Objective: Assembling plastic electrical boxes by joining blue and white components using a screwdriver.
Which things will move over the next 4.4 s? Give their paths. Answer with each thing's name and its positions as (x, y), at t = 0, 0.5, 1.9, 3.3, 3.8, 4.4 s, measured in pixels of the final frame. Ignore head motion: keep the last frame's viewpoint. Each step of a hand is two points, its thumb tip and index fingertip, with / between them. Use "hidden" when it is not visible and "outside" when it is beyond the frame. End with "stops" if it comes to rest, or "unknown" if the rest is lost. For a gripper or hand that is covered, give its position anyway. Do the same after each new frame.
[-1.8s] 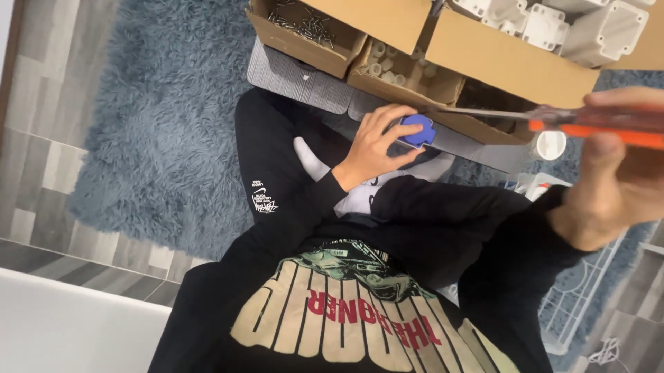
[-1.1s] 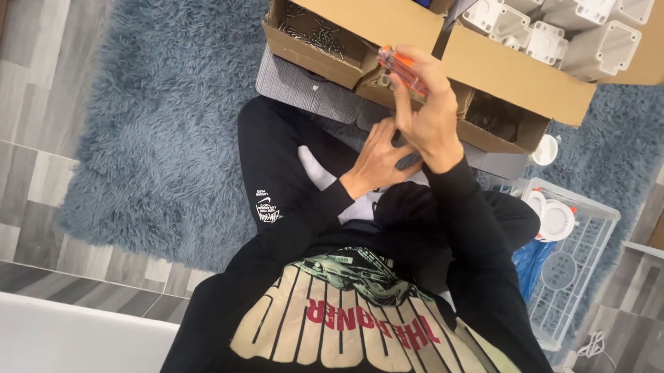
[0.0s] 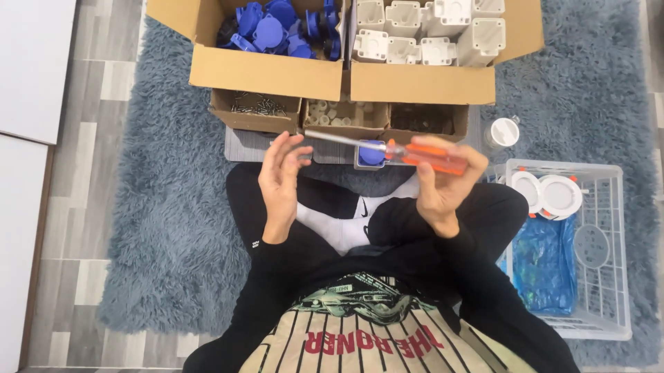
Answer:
orange-handled screwdriver: (399, 152) (414, 176) (477, 155) (424, 146) (421, 147) (417, 145)
small metal screw: (301, 132) (320, 163) (388, 166) (387, 162) hidden hidden
left hand: (293, 156)/(288, 133) (315, 167)/(317, 157) (378, 187)/(372, 158) (378, 170)/(374, 154) stops
right hand: (423, 162)/(451, 153) (438, 181)/(459, 175) (501, 155)/(562, 134) (432, 160)/(434, 108) (394, 144)/(426, 111) (411, 158)/(415, 117)

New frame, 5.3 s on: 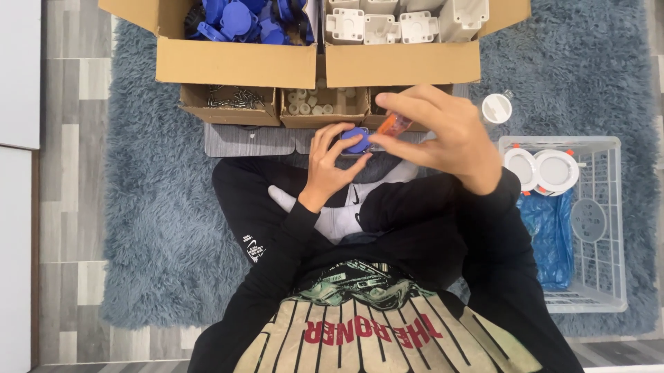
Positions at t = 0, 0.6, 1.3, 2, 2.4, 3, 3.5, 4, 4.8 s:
orange-handled screwdriver: (390, 127) (396, 131) (386, 132) (385, 131) (380, 135) (395, 120) (274, 103) (295, 102) (408, 180)
left hand: (368, 155)/(362, 138) (368, 154)/(361, 137) (367, 154)/(361, 137) (368, 153)/(359, 140) (365, 155)/(359, 138) (364, 153)/(357, 137) (362, 159)/(353, 141) (331, 158)/(316, 143) (310, 179)/(312, 168)
right hand: (378, 134)/(381, 96) (412, 147)/(387, 84) (400, 143)/(373, 90) (363, 131)/(370, 90) (389, 147)/(372, 107) (414, 117)/(445, 85) (285, 113)/(284, 99) (299, 111)/(305, 101) (439, 187)/(463, 177)

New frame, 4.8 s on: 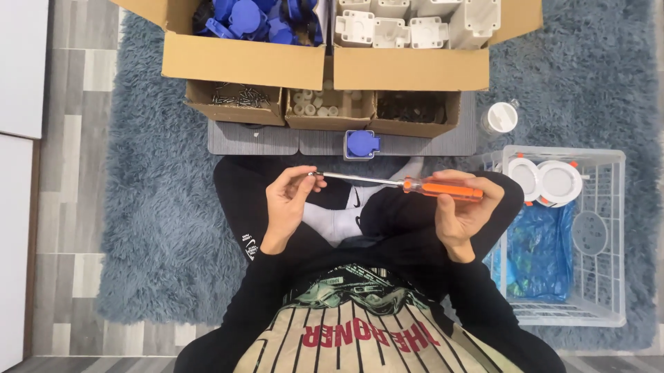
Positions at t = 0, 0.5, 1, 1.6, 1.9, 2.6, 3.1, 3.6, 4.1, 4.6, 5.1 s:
orange-handled screwdriver: (413, 185) (428, 196) (436, 204) (385, 209) (341, 181) (340, 139) (366, 136) stops
small metal screw: (314, 174) (332, 187) (345, 199) hidden hidden hidden hidden hidden hidden hidden hidden
left hand: (314, 179)/(317, 168) (333, 190)/(334, 181) (340, 203)/(343, 195) (375, 232)/(373, 190) (350, 192)/(347, 168) (358, 160)/(335, 118) (366, 134)/(380, 108) (362, 137)/(377, 110) (372, 144)/(373, 117) (383, 150)/(377, 121) (387, 140)/(388, 110)
right hand: (444, 193)/(469, 184) (460, 203)/(486, 193) (463, 211)/(490, 201) (388, 216)/(389, 196) (371, 190)/(383, 160) (361, 171)/(373, 152) (359, 163)/(373, 147) (357, 164)/(371, 147) (362, 166)/(374, 150) stops

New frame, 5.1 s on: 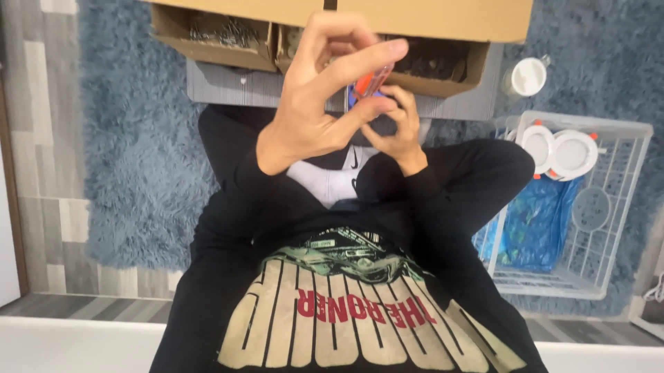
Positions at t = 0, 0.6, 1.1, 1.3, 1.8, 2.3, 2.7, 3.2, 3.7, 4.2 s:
orange-handled screwdriver: (366, 85) (373, 70) (372, 74) (374, 86) (374, 84) (376, 74) (372, 73) (347, 99) (354, 190) (369, 166)
white electrical box with blue cap: (361, 100) (368, 98) (371, 102) (373, 103) (374, 103) (376, 104) (376, 101) (399, 91) (411, 101) (411, 101)
clear bottle with white lid: (522, 80) (522, 80) (522, 80) (522, 80) (522, 80) (522, 80) (522, 80) (522, 80) (522, 80) (545, 70)
left hand: (393, 92)/(400, 51) (379, 77)/(393, 39) (373, 86)/(405, 38) (389, 98)/(405, 43) (393, 94)/(403, 37) (385, 92)/(397, 38) (377, 90)/(386, 34) (348, 105)/(338, 58) (351, 205)/(368, 178) (369, 179)/(382, 154)
right hand: (362, 117)/(378, 102) (358, 112)/(377, 95) (357, 111)/(376, 96) (357, 111)/(376, 97) (357, 111)/(377, 96) (358, 111)/(377, 96) (358, 110)/(376, 94) (362, 110)/(377, 91) (528, 91)/(597, 52) (529, 74)/(580, 38)

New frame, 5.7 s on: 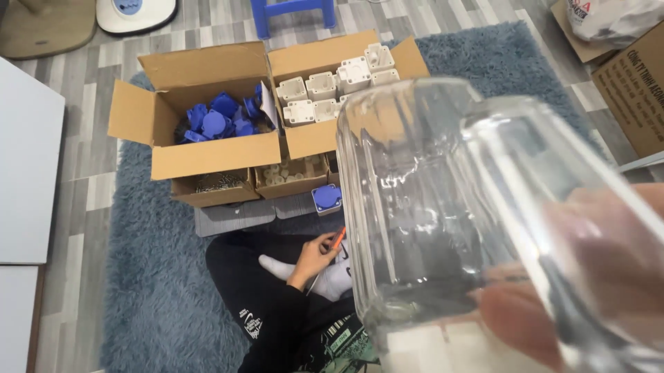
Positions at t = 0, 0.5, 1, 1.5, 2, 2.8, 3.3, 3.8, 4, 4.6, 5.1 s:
orange-handled screwdriver: (337, 243) (330, 234) (327, 229) (326, 233) (305, 245) (253, 282) (175, 251) (130, 194) (136, 193) (187, 199) (192, 196)
clear bottle with white lid: (436, 238) (450, 202) (465, 163) (453, 226) (504, 104) (455, 163) (457, 157) stops
left hand: (339, 249)/(335, 233) (332, 240)/(328, 225) (330, 235)/(325, 222) (327, 240)/(324, 225) (309, 245)/(297, 223) (246, 277)/(219, 258) (164, 248)/(93, 244) (120, 199)/(39, 232) (136, 185)/(57, 212) (206, 195)/(157, 194) (200, 194)/(151, 199)

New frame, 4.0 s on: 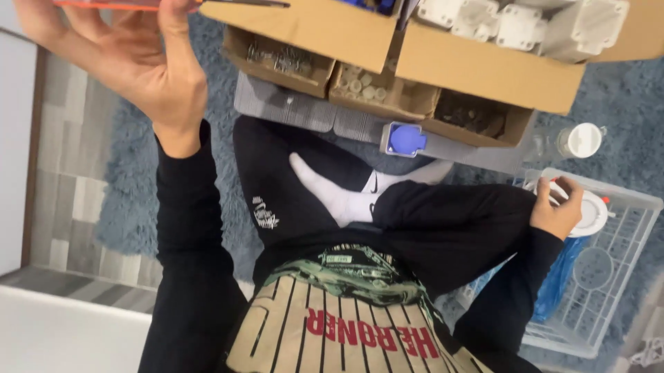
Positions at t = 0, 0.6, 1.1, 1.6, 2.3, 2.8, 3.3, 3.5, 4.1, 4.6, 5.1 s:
orange-handled screwdriver: (176, 3) (247, 49) (256, 51) (211, 79) (183, 74) (156, 89) (261, 128) (281, 137) (314, 145) (296, 128) (331, 100)
white electrical box with blue cap: (404, 140) (404, 140) (404, 140) (404, 140) (404, 140) (404, 140) (404, 140) (404, 140) (404, 140) (404, 140) (422, 141)
small metal screw: hidden hidden hidden (326, 45) (311, 42) (309, 75) (383, 154) (392, 161) (408, 170) (418, 148) hidden
left hand: outside (270, 51)/(209, 26) (264, 49)/(198, 33) (196, 72)/(91, 105) (169, 71)/(38, 98) (134, 89)/(1, 99) (240, 123)/(164, 104) (262, 130)/(188, 110) (303, 138)/(231, 113) (282, 124)/(197, 104) (331, 91)/(265, 68)
right hand: (544, 180)/(563, 177) (544, 182)/(553, 182) (544, 182)/(555, 183) (461, 164)/(478, 148) (318, 56)/(312, 37) (338, 75)/(340, 54) (383, 163)/(390, 155) (386, 169)/(395, 161) (398, 170)/(411, 165) (412, 153)/(425, 138) (395, 150)/(405, 152)

